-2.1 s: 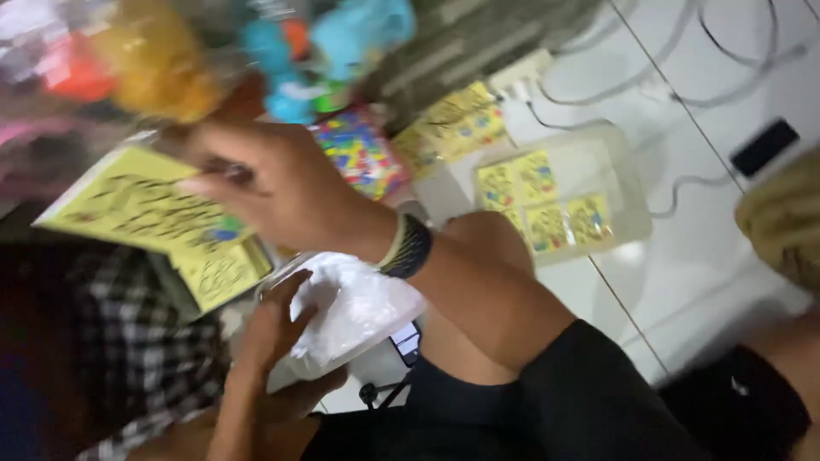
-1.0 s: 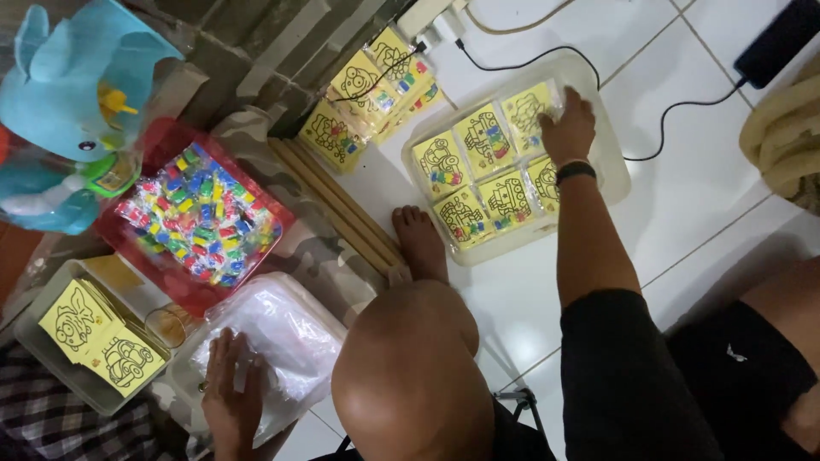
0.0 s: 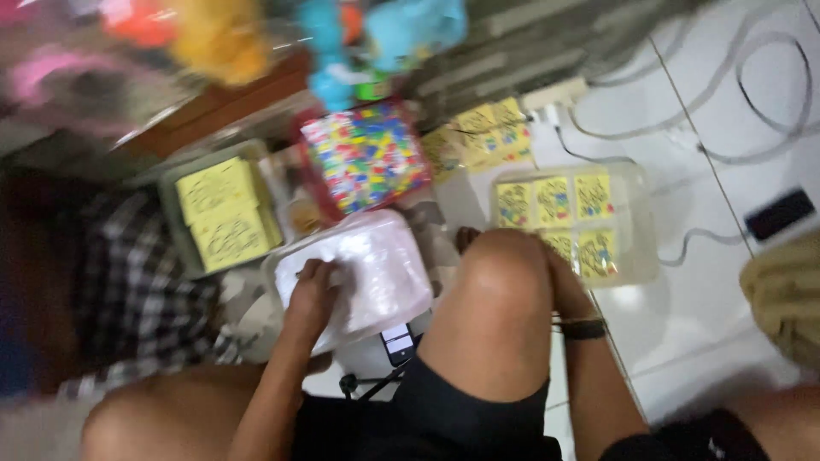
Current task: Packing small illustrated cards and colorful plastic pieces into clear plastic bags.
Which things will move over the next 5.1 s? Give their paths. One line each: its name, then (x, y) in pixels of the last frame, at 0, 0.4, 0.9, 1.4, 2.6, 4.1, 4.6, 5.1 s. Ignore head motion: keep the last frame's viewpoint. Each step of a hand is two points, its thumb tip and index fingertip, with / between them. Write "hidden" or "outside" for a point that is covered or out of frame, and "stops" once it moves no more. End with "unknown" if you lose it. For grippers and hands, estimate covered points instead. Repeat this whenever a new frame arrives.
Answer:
clear plastic bag: (336, 271) (314, 236) (243, 189) (233, 190) (225, 197) (194, 192) (129, 173) (98, 176)
left hand: (333, 291)/(338, 267) (308, 267)/(303, 237) (221, 214)/(205, 166) (228, 211)/(217, 167) (216, 211)/(200, 170) (173, 192)/(164, 175) (112, 182)/(93, 170) (82, 181)/(68, 166)
right hand: (546, 236)/(527, 237) (341, 253)/(321, 174) (264, 174)/(268, 172) (242, 159)/(244, 125) (244, 223)/(234, 197) (257, 167)/(259, 163) (238, 188)/(237, 182) (232, 190)/(202, 158)

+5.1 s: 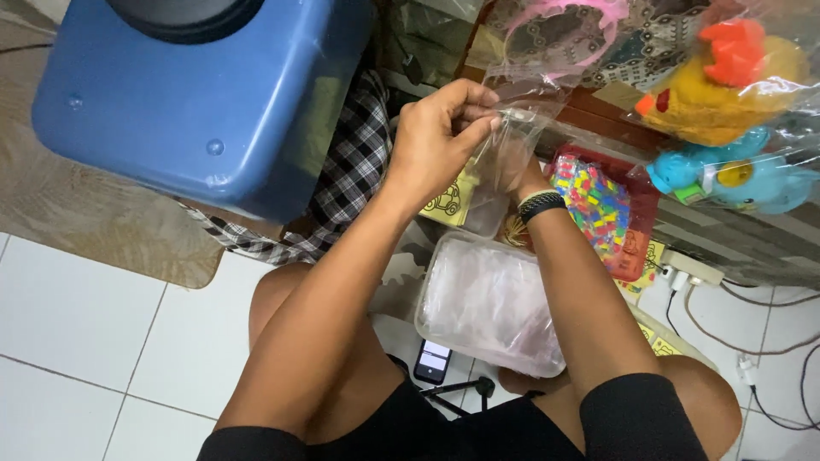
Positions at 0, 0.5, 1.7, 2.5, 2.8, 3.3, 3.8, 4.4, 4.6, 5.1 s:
clear plastic bag: (512, 134) (516, 139) (512, 141) (536, 219) (545, 216) (560, 246) (550, 259) (551, 256) (550, 244) (615, 213)
yellow card with fish drawing: hidden hidden (510, 189) (596, 340) (687, 202) (639, 203) (602, 225) (591, 230) (559, 239) (636, 215)
left hand: (490, 125)/(493, 104) (493, 130)/(495, 109) (488, 128)/(490, 104) (516, 203)/(525, 185) (517, 208)/(527, 190) (537, 241)/(550, 223) (530, 240)/(545, 217) (535, 239)/(546, 225) (533, 236)/(542, 218) (526, 163)/(538, 163)
right hand: (473, 174)/(474, 130) (484, 166)/(489, 130) (491, 213)/(493, 215) (626, 307)/(625, 306) (733, 211)/(743, 206) (679, 216)/(685, 212) (640, 222)/(637, 217) (624, 216)/(621, 203) (580, 229)/(577, 218) (661, 213)/(655, 201)

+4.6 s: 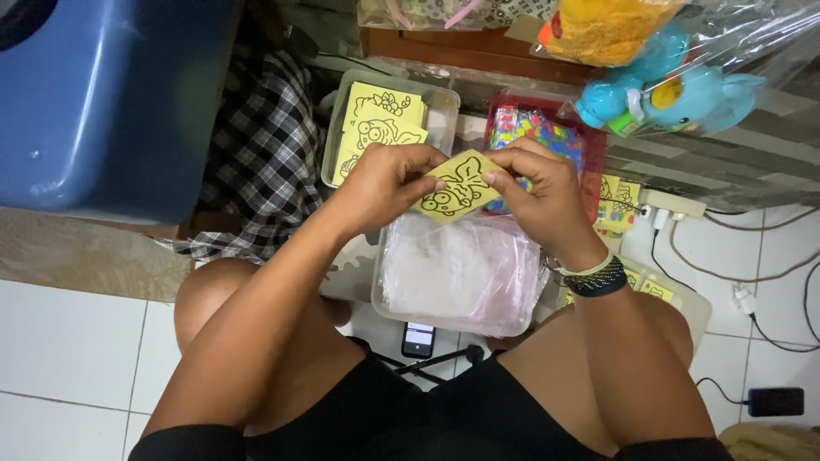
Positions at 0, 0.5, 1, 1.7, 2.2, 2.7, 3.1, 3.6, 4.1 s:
clear plastic bag: (457, 195) (516, 150) (488, 175) (472, 162) (446, 181) (445, 180) (453, 169) (456, 164) (457, 162)
yellow card with fish drawing: (457, 187) (529, 148) (491, 173) (469, 163) (440, 190) (437, 189) (448, 175) stops
left hand: (440, 189)/(446, 169) (397, 114)/(425, 114) (409, 128)/(440, 145) (441, 185)/(445, 180) (439, 181)/(440, 174) (436, 175)/(448, 158) (453, 175)/(457, 148) (449, 173)/(447, 166) (447, 172)/(447, 162)
right hand: (484, 173)/(477, 163) (558, 142)/(552, 131) (515, 163)/(520, 159) (532, 147)/(651, 82) (466, 208)/(462, 156) (476, 182)/(496, 127) (484, 168)/(490, 172) (494, 163)/(500, 148) (482, 169)/(489, 139)

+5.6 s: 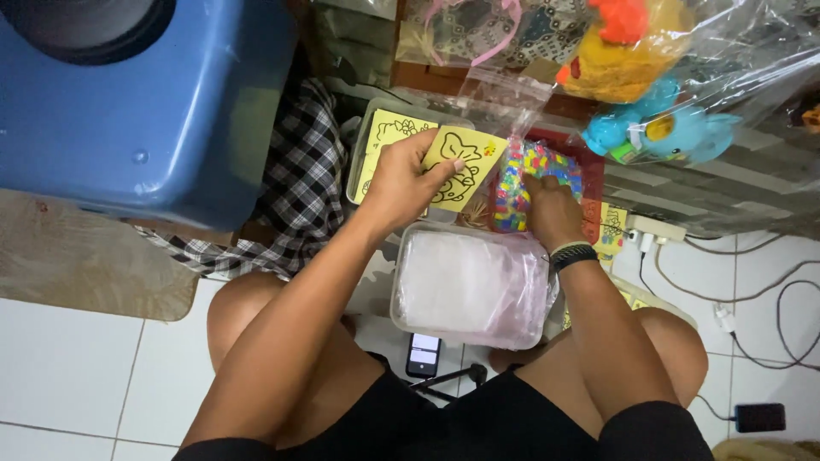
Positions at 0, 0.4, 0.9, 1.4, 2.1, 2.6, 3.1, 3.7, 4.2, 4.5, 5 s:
clear plastic bag: (469, 151) (469, 153) (491, 183) (501, 198) (501, 207) (497, 208) (494, 189) (504, 193) (491, 163) (478, 151) (479, 144)
yellow card with fish drawing: (461, 166) (461, 168) (487, 190) (496, 205) (491, 213) (489, 214) (488, 198) (500, 201) (486, 171) (474, 159) (474, 154)
small packet of colorful plastic pieces: hidden (556, 175) (595, 168) (567, 171) (522, 198) (504, 203) (493, 186) (498, 209) (484, 191) (474, 181) (471, 178)
left hand: (458, 167)/(458, 158) (457, 167)/(456, 160) (472, 190)/(472, 185) (478, 206)/(485, 195) (484, 218)/(492, 205) (483, 216)/(488, 204) (487, 198)/(489, 188) (497, 192)/(500, 169) (471, 169)/(478, 156) (453, 156)/(460, 145) (455, 149)/(464, 139)
right hand: (533, 209)/(526, 179) (554, 203)/(545, 197) (616, 164)/(622, 157) (580, 173)/(580, 167) (530, 195)/(533, 188) (525, 201)/(528, 192) (594, 153)/(618, 118) (544, 178)/(539, 197) (537, 179)/(535, 168) (494, 221)/(491, 215) (472, 219)/(474, 213)

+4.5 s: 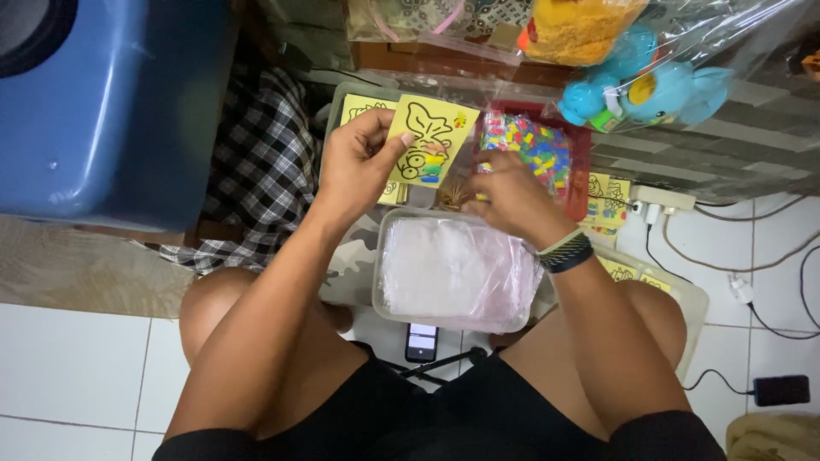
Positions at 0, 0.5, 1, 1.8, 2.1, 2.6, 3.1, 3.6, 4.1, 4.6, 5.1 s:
clear plastic bag: (434, 132) (433, 125) (430, 124) (427, 126) (426, 131) (451, 152) (469, 175) (471, 186) (465, 171) (467, 184) (453, 180)
yellow card with fish drawing: (430, 141) (429, 136) (426, 133) (423, 137) (423, 140) (444, 159) (462, 180) (468, 193) (460, 178) (466, 193) (450, 193)
small packet of colorful plastic pieces: (433, 164) (429, 161) (426, 159) (425, 162) (424, 166) (441, 176) (455, 195) (465, 218) (463, 206) (478, 222) (462, 213)
thin wooden stick: hidden hidden hidden hidden hidden (528, 140) (524, 152) (486, 176) hidden hidden hidden
left hand: (408, 139)/(415, 127) (408, 132)/(416, 121) (408, 128)/(415, 119) (403, 132)/(411, 122) (403, 135)/(413, 124) (422, 154)/(430, 149) (441, 177)/(448, 170) (446, 191)/(456, 179) (444, 174)/(449, 162) (451, 170)/(441, 125) (443, 159)/(444, 176)
right hand: (468, 203)/(467, 197) (451, 202)/(454, 196) (452, 210)/(455, 197) (462, 187)/(462, 187) (473, 177)/(482, 173) (564, 132)/(553, 137) (546, 136)/(541, 142) (492, 158)/(491, 159) (516, 146)/(514, 122) (501, 150)/(492, 153) (484, 154)/(465, 170)

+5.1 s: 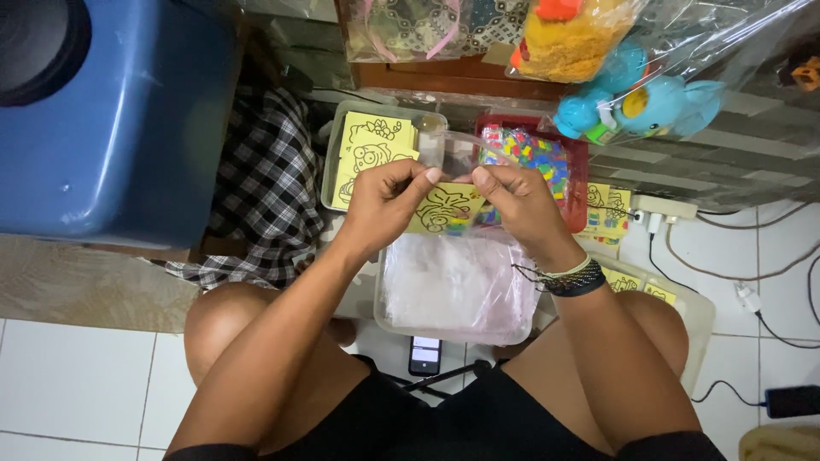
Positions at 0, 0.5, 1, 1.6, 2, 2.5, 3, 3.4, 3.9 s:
clear plastic bag: (448, 195) (451, 192) (450, 181) (440, 198) (450, 197) (452, 184) (508, 165) (746, 177) (591, 330)
yellow card with fish drawing: (446, 207) (447, 207) (445, 196) (440, 198) (450, 197) (452, 184) (508, 165) (746, 177) (591, 330)
small packet of colorful plastic pieces: (457, 227) (456, 226) (462, 216) (455, 219) (467, 219) (475, 211) (543, 187) hidden hidden
left hand: (438, 174)/(439, 190) (431, 174)/(431, 137) (432, 176)/(441, 156) (423, 176)/(424, 169) (421, 188)/(422, 180) (418, 171)/(413, 173) (424, 238)/(424, 221) (413, 286)/(427, 255) (427, 285)/(439, 255)
right hand: (477, 169)/(460, 185) (499, 155)/(463, 178) (487, 165)/(507, 112) (477, 182)/(474, 171) (486, 165)/(483, 166) (477, 173)/(481, 170) (544, 150)/(542, 150) (764, 171)/(761, 172) (601, 345)/(605, 341)

